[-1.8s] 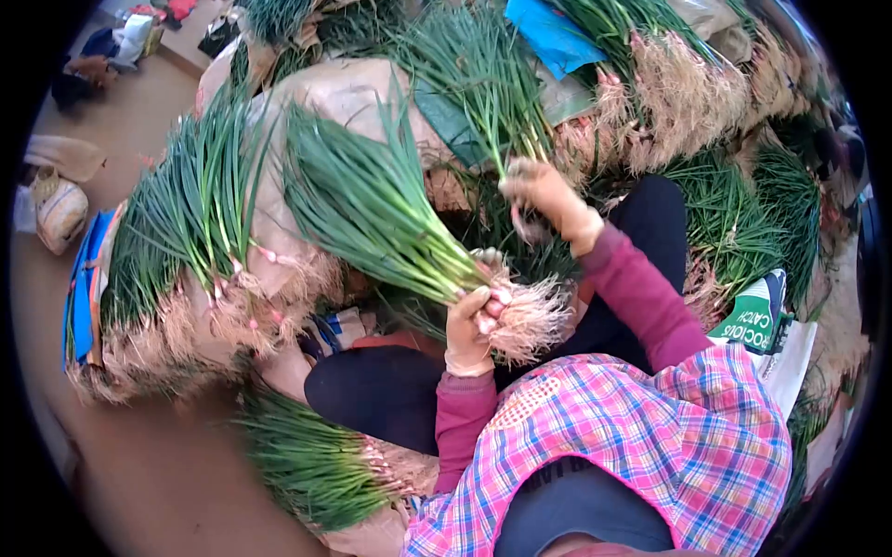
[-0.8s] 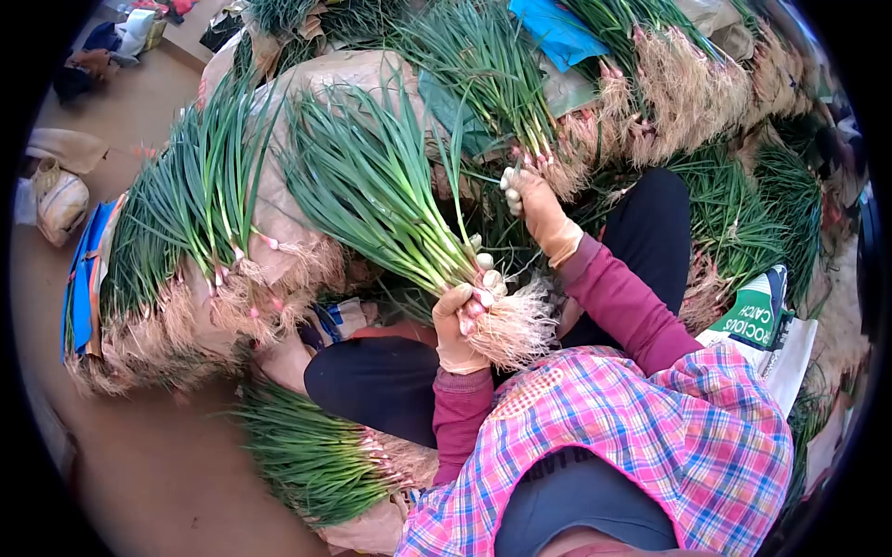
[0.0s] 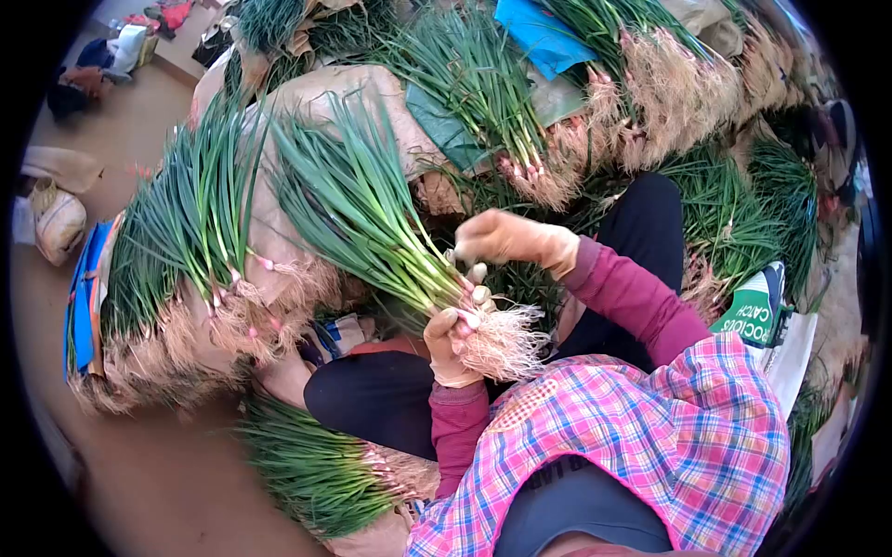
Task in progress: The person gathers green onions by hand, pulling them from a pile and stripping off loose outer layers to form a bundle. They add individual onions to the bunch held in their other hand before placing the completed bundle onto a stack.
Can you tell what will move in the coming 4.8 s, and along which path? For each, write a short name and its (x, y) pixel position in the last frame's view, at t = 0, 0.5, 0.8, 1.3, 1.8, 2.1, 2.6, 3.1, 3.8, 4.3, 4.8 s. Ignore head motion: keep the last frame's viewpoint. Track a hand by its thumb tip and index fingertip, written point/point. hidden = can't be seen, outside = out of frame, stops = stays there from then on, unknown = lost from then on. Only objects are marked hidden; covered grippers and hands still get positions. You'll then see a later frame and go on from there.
bunch of green onions: (394, 248) (396, 244) (406, 237) (402, 243) (402, 248) (402, 238) (406, 239) (401, 249) (394, 245) (413, 237) (407, 238)
single green onion: hidden (485, 134) (466, 209) (465, 212) hidden hidden hidden hidden hidden hidden hidden
single green onion: hidden hidden hidden hidden hidden (520, 130) (470, 206) (460, 212) hidden hidden hidden
single green onion: hidden hidden hidden hidden hidden hidden hidden hidden (504, 125) (491, 180) (475, 195)
left hand: (454, 311)/(454, 253) (472, 294)/(470, 257) (486, 283)/(496, 259) (476, 289)/(490, 267) (461, 318)/(470, 259) (471, 298)/(473, 255) (486, 287)/(488, 256) (476, 293)/(483, 271) (465, 299)/(456, 244) (495, 288)/(494, 256) (478, 300)/(481, 263)
right hand: (458, 248)/(463, 257) (485, 152)/(488, 152) (486, 218)/(486, 221) (474, 212)/(461, 227) (473, 218)/(479, 221) (543, 166)/(548, 164) (519, 243)/(518, 230) (482, 237)/(485, 237) (519, 167)/(527, 162) (494, 196)/(494, 200) (519, 181)/(517, 189)

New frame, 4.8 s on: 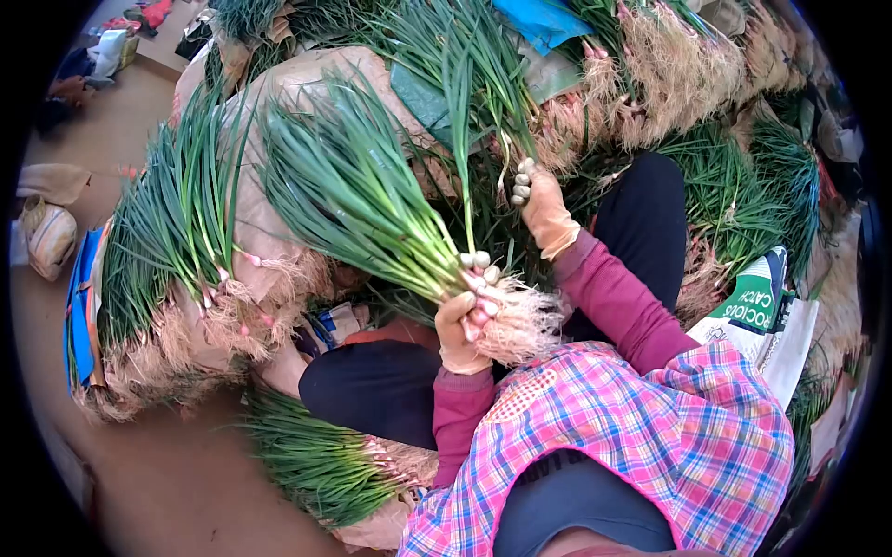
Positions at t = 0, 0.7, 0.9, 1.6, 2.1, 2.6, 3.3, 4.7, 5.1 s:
bunch of green onions: (393, 230) (402, 226) (399, 230) (395, 230) (395, 240) (396, 230) (379, 239) (354, 230) (384, 222)
single green onion: hidden (512, 141) (472, 181) (452, 190) (455, 197) (461, 200) (438, 204) hidden hidden
single green onion: hidden hidden hidden hidden hidden hidden hidden (504, 105) (471, 172)
left hand: (470, 293)/(473, 252) (467, 274)/(476, 244) (488, 273)/(493, 253) (471, 284)/(480, 260) (481, 283)/(490, 266) (480, 282)/(486, 263) (451, 306)/(458, 277) (430, 287)/(434, 236) (467, 270)/(473, 241)
right hand: (512, 162)/(510, 170) (509, 196)/(510, 196) (482, 213)/(480, 209) (475, 227)/(452, 225) (477, 199)/(492, 188) (388, 85)/(389, 82) (462, 155)/(468, 151) (521, 170)/(524, 156) (511, 236)/(508, 233)

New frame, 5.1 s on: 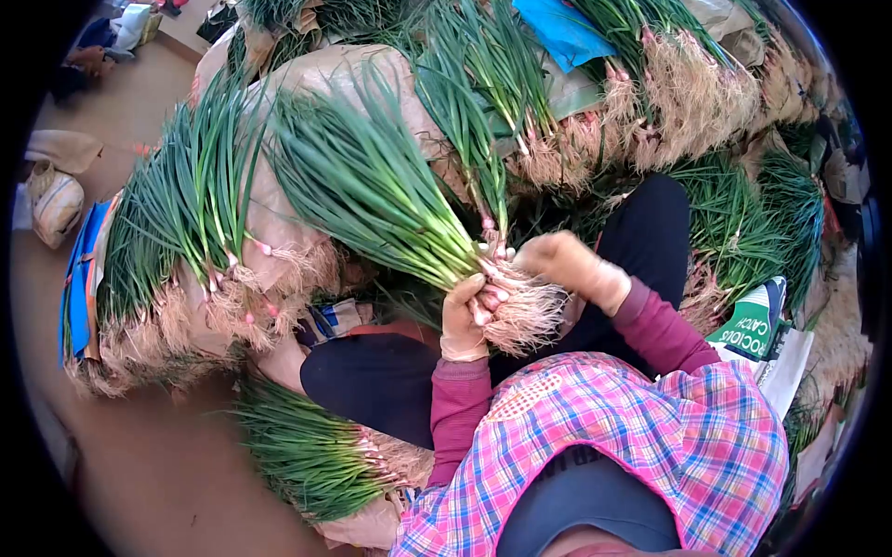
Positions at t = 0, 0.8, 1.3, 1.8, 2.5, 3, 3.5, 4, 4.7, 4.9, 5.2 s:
bunch of green onions: (401, 223) (409, 227) (403, 224) (407, 233) (400, 232) (403, 231) (406, 228) (408, 225) (390, 237) (398, 234) (403, 224)
single green onion: (491, 181) (476, 180) (459, 184) (465, 181) (448, 211) (460, 201) (454, 191) (457, 190) (423, 214) (433, 212) hidden
left hand: (479, 276)/(486, 249) (469, 294)/(488, 268) (455, 296)/(473, 250) (476, 296)/(484, 251) (449, 308)/(469, 265) (462, 297)/(479, 259) (463, 300)/(484, 259) (468, 296)/(487, 254) (441, 312)/(452, 262) (450, 293)/(462, 251) (470, 284)/(478, 243)
right hand: (523, 247)/(520, 244) (497, 204)/(475, 215) (519, 245)/(526, 257) (477, 209)/(476, 206) (480, 229)/(482, 230) (469, 190)/(469, 192) (459, 189)/(456, 195) (463, 183)/(464, 182) (509, 251)/(504, 235) (512, 147)/(522, 139) (514, 160)/(521, 148)

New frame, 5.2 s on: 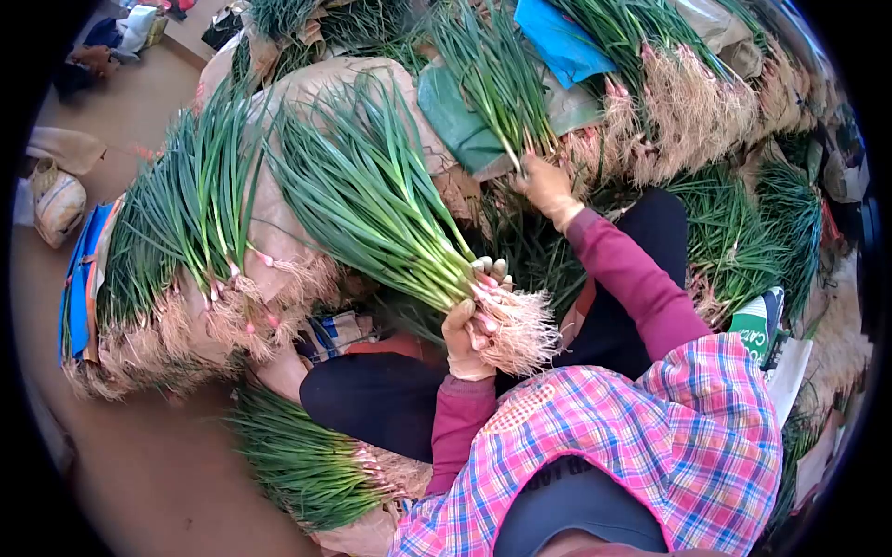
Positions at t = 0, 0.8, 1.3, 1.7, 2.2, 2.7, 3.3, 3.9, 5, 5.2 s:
bunch of green onions: (404, 240) (413, 245) (412, 241) (397, 244) (363, 261) (366, 265) (411, 235) (405, 247) (419, 238) (426, 232)
single green onion: (502, 136) (475, 193) (488, 191) (457, 196) (377, 182) (363, 195) hidden hidden hidden hidden
single green onion: hidden hidden hidden hidden hidden hidden (471, 203) (445, 208) hidden hidden
thin green onion: hidden hidden hidden hidden hidden hidden hidden hidden (706, 147) (740, 219)
left hand: (469, 300)/(478, 260) (483, 301)/(491, 272) (475, 307)/(487, 270) (458, 316)/(473, 269) (425, 331)/(434, 265) (419, 315)/(433, 258) (472, 302)/(483, 259) (454, 306)/(472, 261) (462, 303)/(483, 262) (464, 299)/(488, 257)
right hand: (514, 176)/(521, 165) (488, 202)/(487, 203) (481, 201)/(475, 205) (603, 121)/(592, 121) (694, 136)/(682, 130) (553, 192)/(554, 188) (515, 253)/(515, 233) (511, 223)/(510, 225) (696, 172)/(692, 168) (722, 235)/(724, 239)

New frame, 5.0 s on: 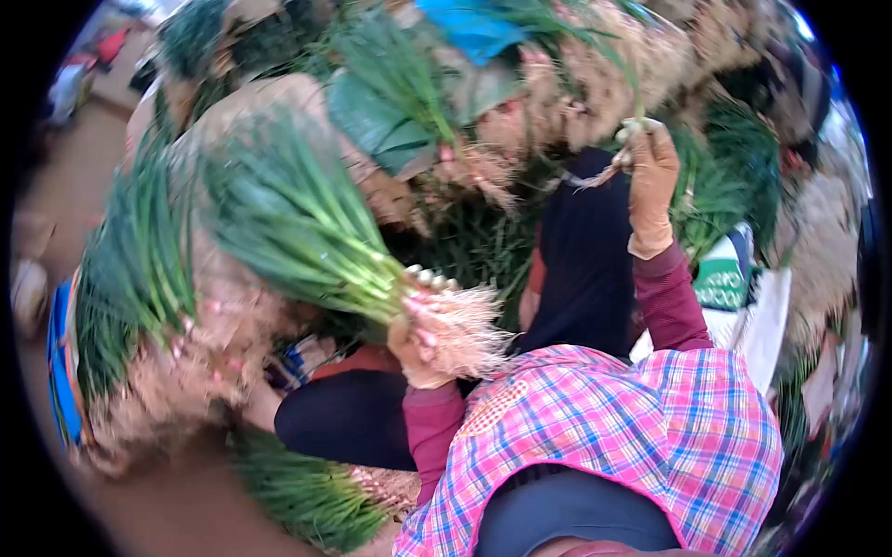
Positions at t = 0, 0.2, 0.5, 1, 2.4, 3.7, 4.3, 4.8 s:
thin green onion: (636, 97) (690, 165) hidden hidden hidden hidden hidden hidden
single green onion: hidden hidden hidden (430, 172) (391, 202) hidden hidden hidden
left hand: (398, 316)/(414, 267) (399, 311)/(418, 261) (394, 313)/(411, 263) (415, 299)/(428, 261) (406, 324)/(415, 271) (401, 320)/(399, 268) (414, 305)/(415, 269) (424, 299)/(425, 269)
right hand: (628, 126)/(624, 122) (672, 184)/(675, 187) (538, 163)/(544, 160) (429, 206)/(419, 203) (445, 217)/(446, 225) (423, 233)/(428, 233) (420, 218)/(413, 224) (414, 187)/(412, 194)

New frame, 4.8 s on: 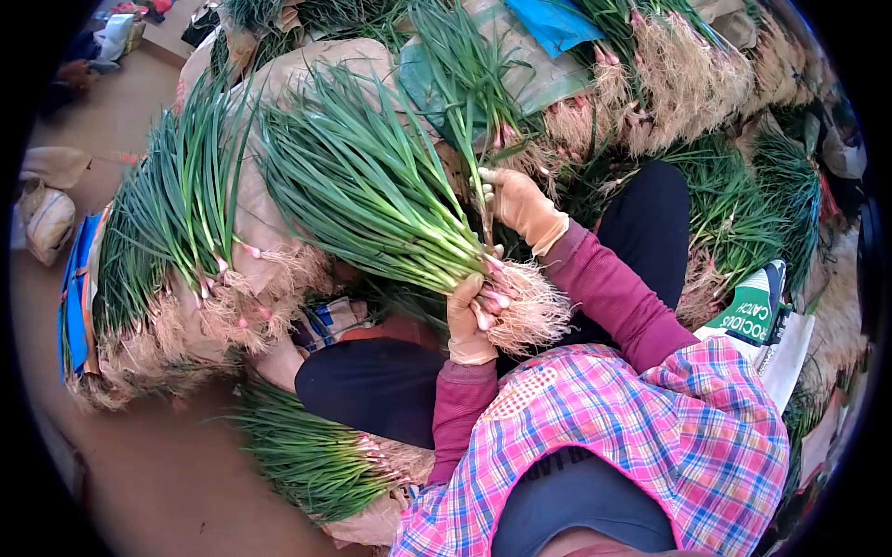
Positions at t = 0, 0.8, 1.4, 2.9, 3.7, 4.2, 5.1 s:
single green onion: (474, 167) (487, 163) (485, 177) (481, 161) (482, 158) (483, 150) hidden
left hand: (480, 272)/(483, 243) (479, 272)/(485, 243) (482, 269)/(493, 257) (487, 277)/(499, 260) (472, 289)/(489, 278) (458, 290)/(470, 241) (456, 292)/(464, 244)
right hand: (481, 162)/(479, 168) (496, 161)/(491, 172) (485, 216)/(487, 217) (537, 191)/(540, 194) (520, 85)/(520, 79) (560, 176)/(565, 171) (528, 204)/(516, 202)

